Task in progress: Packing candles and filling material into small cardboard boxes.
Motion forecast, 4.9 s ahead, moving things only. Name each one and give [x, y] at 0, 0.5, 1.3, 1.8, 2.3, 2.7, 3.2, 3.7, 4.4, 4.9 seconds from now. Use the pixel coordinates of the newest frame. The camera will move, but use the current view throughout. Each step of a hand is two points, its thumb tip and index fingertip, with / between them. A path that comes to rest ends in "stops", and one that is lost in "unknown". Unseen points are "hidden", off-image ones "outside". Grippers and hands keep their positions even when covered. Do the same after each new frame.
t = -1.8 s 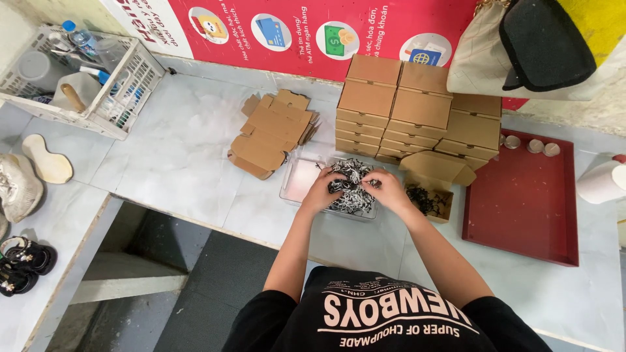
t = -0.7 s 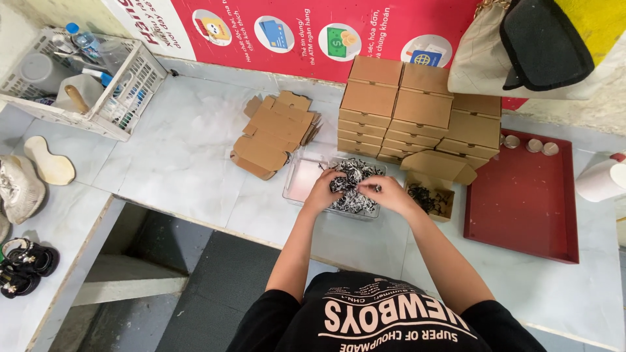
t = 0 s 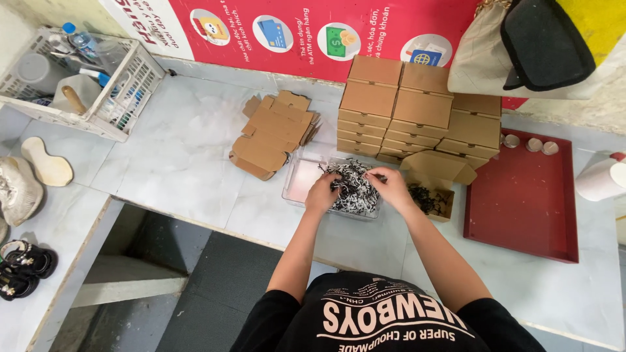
bunch of black paper strands: hidden hidden [393, 171] [385, 177] [391, 177] [387, 182] [382, 183] [397, 177] [393, 191] [383, 188]
left hand: [339, 190]/[339, 178] [343, 187]/[346, 176] [356, 181]/[355, 180] [376, 186]/[361, 155] [344, 181]/[343, 179] [374, 179]/[373, 167] [353, 179]/[353, 177] [329, 175]/[328, 174] [382, 191]/[383, 174] [350, 182]/[350, 181]
right hand: [367, 177]/[366, 174] [357, 178]/[358, 175] [400, 167]/[397, 167] [391, 173]/[388, 171] [401, 177]/[398, 175] [396, 180]/[393, 179] [386, 183]/[382, 183] [407, 184]/[403, 180] [402, 193]/[397, 191] [388, 187]/[384, 184]

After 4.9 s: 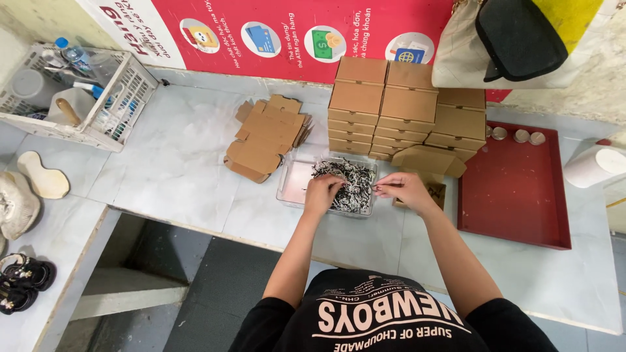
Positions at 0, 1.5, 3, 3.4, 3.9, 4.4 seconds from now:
bunch of black paper strands: [376, 188] [340, 188] [373, 169] [369, 168] [415, 150] [454, 173]
left hand: [343, 183]/[343, 182] [340, 195]/[340, 182] [350, 185]/[341, 163] [347, 186]/[347, 187] [338, 177]/[340, 184] [339, 178]/[339, 184]
right hand: [381, 187]/[376, 184] [347, 195]/[345, 186] [373, 167]/[370, 166] [378, 165]/[375, 164] [424, 150]/[421, 150] [457, 167]/[455, 168]

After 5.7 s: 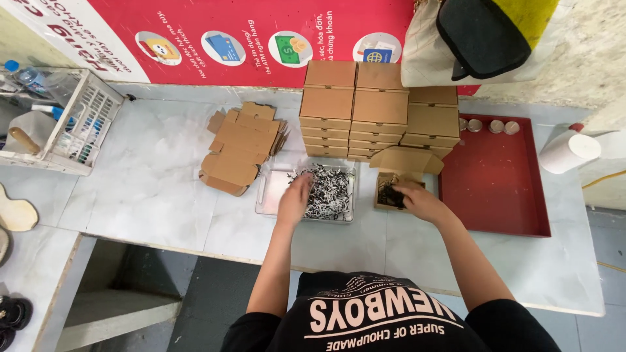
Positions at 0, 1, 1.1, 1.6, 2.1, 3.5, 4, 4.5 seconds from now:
small clear plastic bag: hidden [282, 181] [280, 176] [304, 189] [319, 184] [412, 187] [440, 200] [434, 180]
left hand: [307, 184]/[309, 175] [283, 186]/[282, 186] [279, 185]/[275, 180] [297, 179]/[299, 172] [306, 176]/[307, 171] [400, 189]/[398, 178] [439, 201]/[439, 194] [422, 176]/[417, 173]
right hand: [405, 198]/[395, 187] [324, 219]/[325, 208] [327, 215]/[324, 204] [322, 216]/[314, 201] [334, 193]/[338, 170] [424, 201]/[429, 194] [450, 209]/[449, 202] [464, 178]/[459, 173]

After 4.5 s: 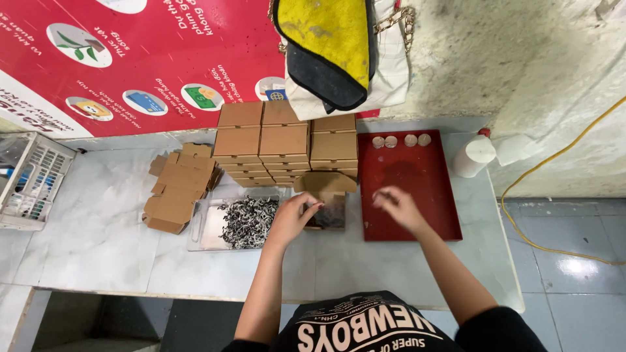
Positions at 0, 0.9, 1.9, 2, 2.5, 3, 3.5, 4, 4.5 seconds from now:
small clear plastic bag: [331, 208] [332, 209] [335, 207] [342, 208] [328, 222] [330, 218] [325, 207] [326, 211] [327, 215]
round pale pink tealight candle: [390, 142] [387, 147] [376, 188] [364, 193] [329, 220] [326, 225] [324, 215] stops
left hand: [319, 206]/[315, 203] [320, 218]/[320, 211] [335, 218]/[335, 212] [338, 220]/[339, 213] [326, 231]/[329, 225] [325, 220]/[322, 212] [309, 207]/[308, 201] [308, 215]/[304, 210] [309, 222]/[302, 207]
right hand: [378, 199]/[375, 195] [387, 145]/[394, 145] [382, 196]/[385, 182] [376, 199]/[374, 181] [340, 219]/[329, 214] [344, 211]/[336, 206] [344, 213]/[338, 206] [340, 208]/[344, 204] [340, 220]/[346, 206]

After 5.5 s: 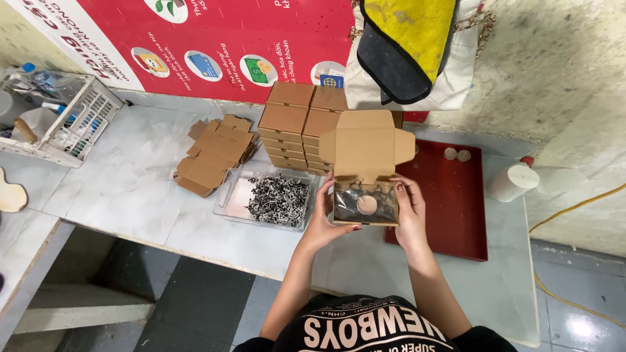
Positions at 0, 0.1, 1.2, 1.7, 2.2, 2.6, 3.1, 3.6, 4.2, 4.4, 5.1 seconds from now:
small brown cardboard box: [366, 200] [366, 200] [366, 194] [366, 192] [385, 128] [386, 124] stops
foldable brown cardboard box blank: [214, 154] [214, 154] [214, 154] [214, 154] [214, 154] [214, 154] [214, 154] [214, 154] [220, 156] [218, 156] [330, 164]
left hand: [359, 227]/[334, 178] [361, 227]/[333, 179] [355, 215]/[335, 171] [350, 201]/[341, 172] [358, 145]/[344, 115] [363, 150]/[355, 120] [359, 149]/[348, 116] [227, 164]/[226, 158] [245, 159]/[240, 159] [240, 160]/[234, 159] [305, 197]/[308, 191]
right hand: [400, 186]/[392, 180] [403, 186]/[407, 174] [391, 204]/[397, 178] [376, 214]/[380, 191] [394, 139]/[399, 122] [394, 131]/[404, 115] [384, 138]/[417, 117] [382, 153]/[389, 134] [386, 152]/[388, 138] [384, 151]/[387, 138] [376, 195]/[363, 181]

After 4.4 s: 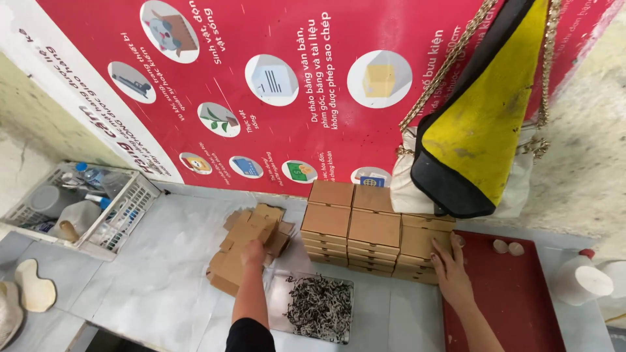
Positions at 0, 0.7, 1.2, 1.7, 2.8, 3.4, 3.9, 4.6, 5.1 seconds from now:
foldable brown cardboard box blank: [246, 246] [393, 286] [447, 334] [460, 350] outside [485, 340] outside [448, 348] [406, 327]
left hand: [268, 249]/[262, 247] [362, 324]/[367, 318] [382, 321]/[376, 294] outside/[412, 300] outside/[429, 301] [442, 339]/[424, 305] [429, 327]/[429, 309] [408, 318]/[408, 321] [382, 302]/[371, 288]
right hand: [434, 254]/[433, 238] [435, 311]/[415, 290] [470, 346]/[461, 313] [473, 334]/[466, 307] [488, 350]/[489, 309] [485, 344]/[491, 306] outside/[501, 319] [463, 322]/[446, 323] [450, 335]/[451, 313]

